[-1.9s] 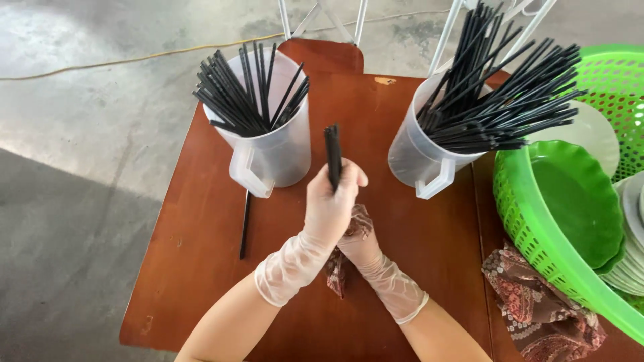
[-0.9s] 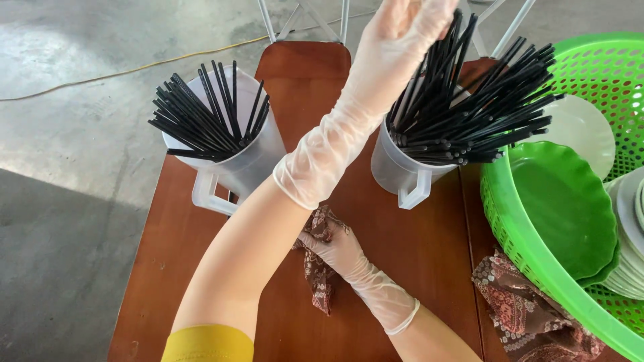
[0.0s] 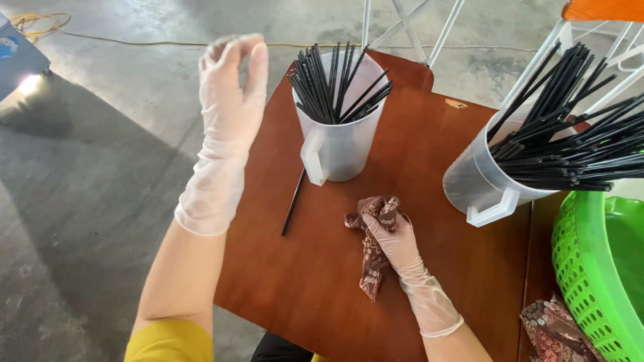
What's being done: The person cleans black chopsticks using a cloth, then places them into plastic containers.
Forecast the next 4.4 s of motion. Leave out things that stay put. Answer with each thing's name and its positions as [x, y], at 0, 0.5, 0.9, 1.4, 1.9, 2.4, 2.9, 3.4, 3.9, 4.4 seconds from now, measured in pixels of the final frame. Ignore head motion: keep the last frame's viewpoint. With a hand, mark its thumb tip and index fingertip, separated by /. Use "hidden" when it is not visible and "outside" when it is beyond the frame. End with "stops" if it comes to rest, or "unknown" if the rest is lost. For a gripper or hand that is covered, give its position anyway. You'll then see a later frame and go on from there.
brown patterned cloth: [374, 239] [374, 241] [372, 241] [374, 238] [374, 239] [408, 230] [377, 234] [402, 257] [419, 255] [429, 224]
bundle of black chopsticks: hidden hidden hidden [352, 107] [345, 97] [322, 261] [377, 258] [400, 236] [449, 199] [430, 179]
left hand: [268, 57]/[264, 46] [319, 85]/[302, 57] [319, 69]/[314, 50] [373, 122]/[361, 74] [353, 95]/[356, 98] [339, 247]/[358, 224] [398, 268]/[406, 259] [387, 280]/[390, 219] [407, 243]/[407, 250] [405, 219]/[406, 233]
right hand: [367, 218]/[367, 212] [369, 218]/[368, 211] [366, 217]/[366, 211] [368, 217]/[368, 211] [369, 218]/[369, 213] [413, 201]/[405, 197] [352, 254]/[359, 229] [382, 243]/[387, 229] [430, 214]/[421, 207] [449, 193]/[425, 184]

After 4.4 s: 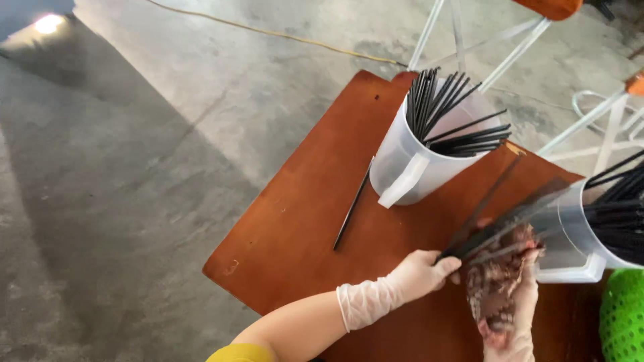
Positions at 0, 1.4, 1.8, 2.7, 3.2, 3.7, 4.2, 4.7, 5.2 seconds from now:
brown patterned cloth: [495, 277] [464, 199] [462, 200] [507, 165] [606, 136] [441, 239] [491, 202] [444, 244] [468, 215]
bundle of black chopsticks: [498, 229] [465, 206] [469, 208] [477, 194] [486, 204] [481, 220] [482, 223] [487, 230] [472, 221]
left hand: [456, 262]/[452, 276] [436, 246]/[431, 262] [442, 248]/[432, 268] [441, 244]/[433, 259] [449, 245]/[435, 249] [428, 258]/[430, 248] [441, 262]/[428, 261] [429, 273]/[432, 265] [442, 267]/[434, 258]
right hand: [530, 252]/[493, 234] [494, 174]/[475, 171] [496, 177]/[479, 176] [556, 138]/[534, 133] outside/[635, 92] [447, 218]/[451, 208] [532, 176]/[512, 169] [448, 229]/[456, 221] [490, 186]/[489, 180]

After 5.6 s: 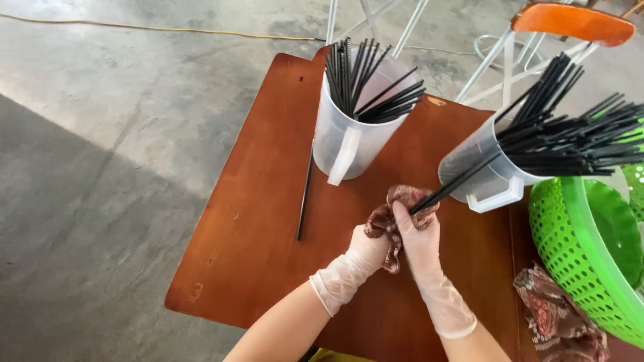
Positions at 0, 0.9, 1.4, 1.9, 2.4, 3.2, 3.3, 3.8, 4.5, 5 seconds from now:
brown patterned cloth: [394, 216] [403, 212] [397, 210] [398, 192] [379, 222] [381, 238] [379, 239] [377, 247] [370, 251] [370, 230]
bundle of black chopsticks: [438, 196] [435, 192] [425, 190] [428, 184] [355, 190] [542, 103] [576, 87] hidden hidden hidden
left hand: [395, 229]/[395, 225] [399, 234]/[397, 220] [391, 234]/[391, 231] [389, 213]/[380, 180] [380, 175]/[386, 181] unknown
right hand: [398, 205]/[400, 197] [426, 184]/[421, 183] [411, 192]/[415, 184] [401, 191]/[410, 183] [360, 212]/[369, 196] [369, 204]/[368, 188] [368, 205]/[366, 188] [370, 199]/[364, 187] [374, 197]/[362, 193] [384, 195]/[370, 189]

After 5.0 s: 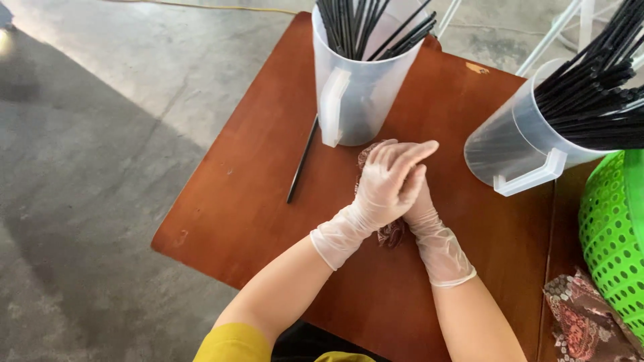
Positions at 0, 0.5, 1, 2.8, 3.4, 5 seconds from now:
left hand: [422, 166]/[430, 145] [332, 92]/[334, 72] outside outside [350, 93]/[342, 5] [440, 66]/[421, 43]
right hand: [398, 167]/[384, 161] [381, 181]/[386, 163] [384, 179]/[386, 163] stops

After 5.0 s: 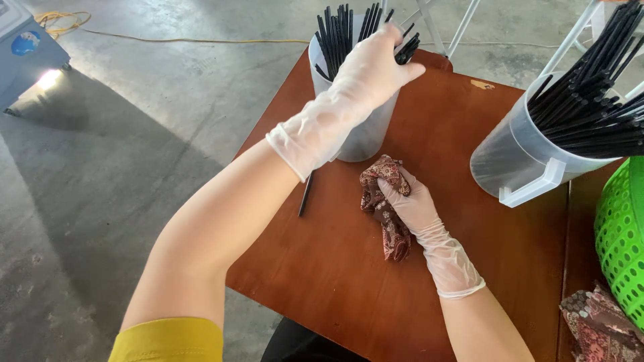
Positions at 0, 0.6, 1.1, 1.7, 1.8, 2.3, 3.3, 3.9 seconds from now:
brown patterned cloth: [384, 204] [383, 204] [411, 188] [415, 175] [412, 176] [413, 178] [407, 170] [380, 175]
bundle of black chopsticks: [394, 58] [370, 46] [356, 58] [402, 208] [397, 234] [401, 216] [435, 215] [430, 158]
left hand: [421, 69]/[401, 49] outside/[410, 12] outside/[401, 6] [416, 227]/[433, 224] [410, 237]/[430, 234] [416, 226]/[427, 215] [409, 235]/[419, 227] [404, 221]/[413, 204]
right hand: [382, 183]/[383, 171] [380, 183]/[383, 168] [427, 159]/[415, 154] [430, 158]/[415, 158] [430, 159]/[413, 158] [415, 178]/[420, 154] [416, 222]/[413, 180] [396, 174]/[400, 159]

